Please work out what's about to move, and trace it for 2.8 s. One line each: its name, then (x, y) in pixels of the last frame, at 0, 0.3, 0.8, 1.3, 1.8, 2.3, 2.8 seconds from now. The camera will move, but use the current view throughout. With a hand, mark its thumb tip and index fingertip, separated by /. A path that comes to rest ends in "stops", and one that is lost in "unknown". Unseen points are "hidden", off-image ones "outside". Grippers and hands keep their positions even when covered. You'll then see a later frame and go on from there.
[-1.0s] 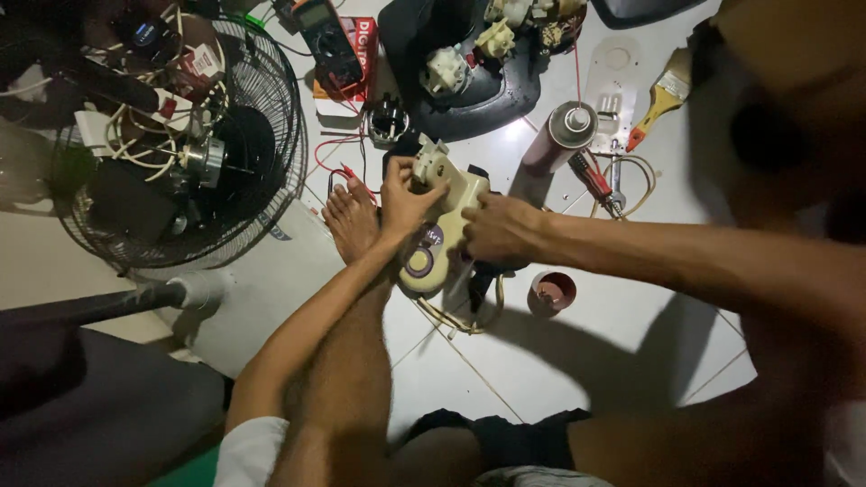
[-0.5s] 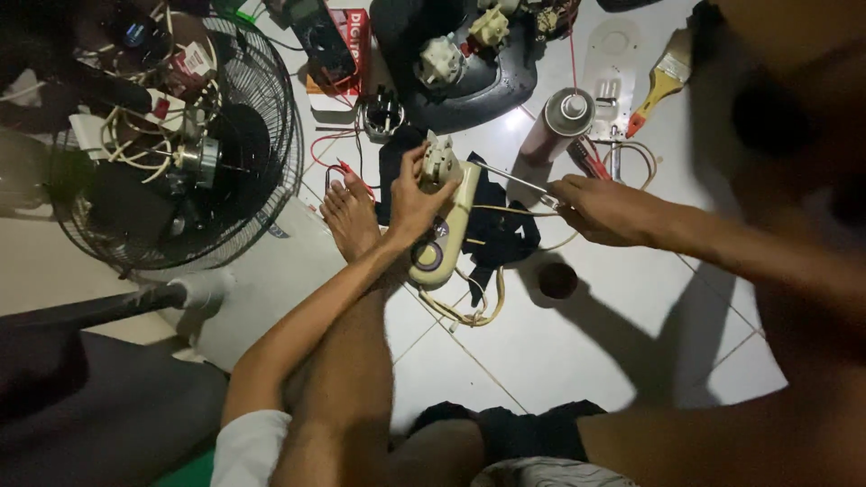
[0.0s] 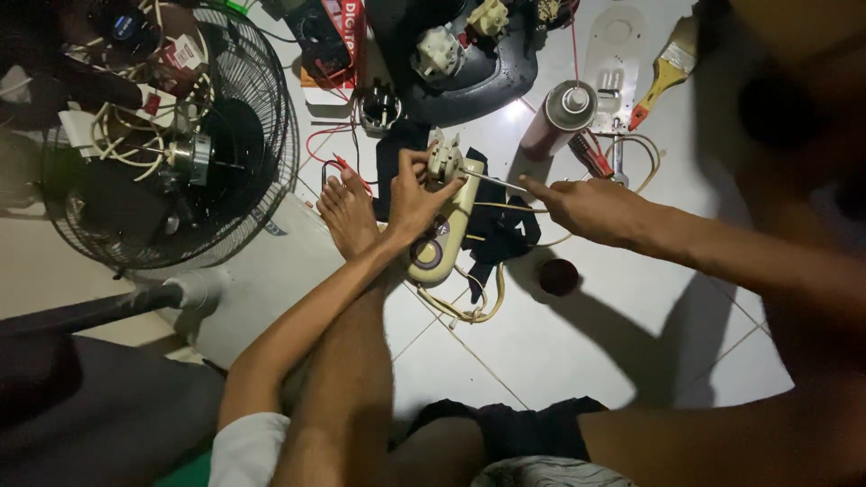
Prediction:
blue-handled screwdriver: (533, 192) (531, 191) (531, 190) (538, 212) (537, 235) (543, 254) (538, 242)
right hand: (555, 208)/(529, 184) (553, 207)/(524, 183) (549, 207)/(522, 183) (548, 235)/(551, 227) (554, 268)/(564, 248) (553, 295)/(571, 262) (594, 253)/(590, 252)

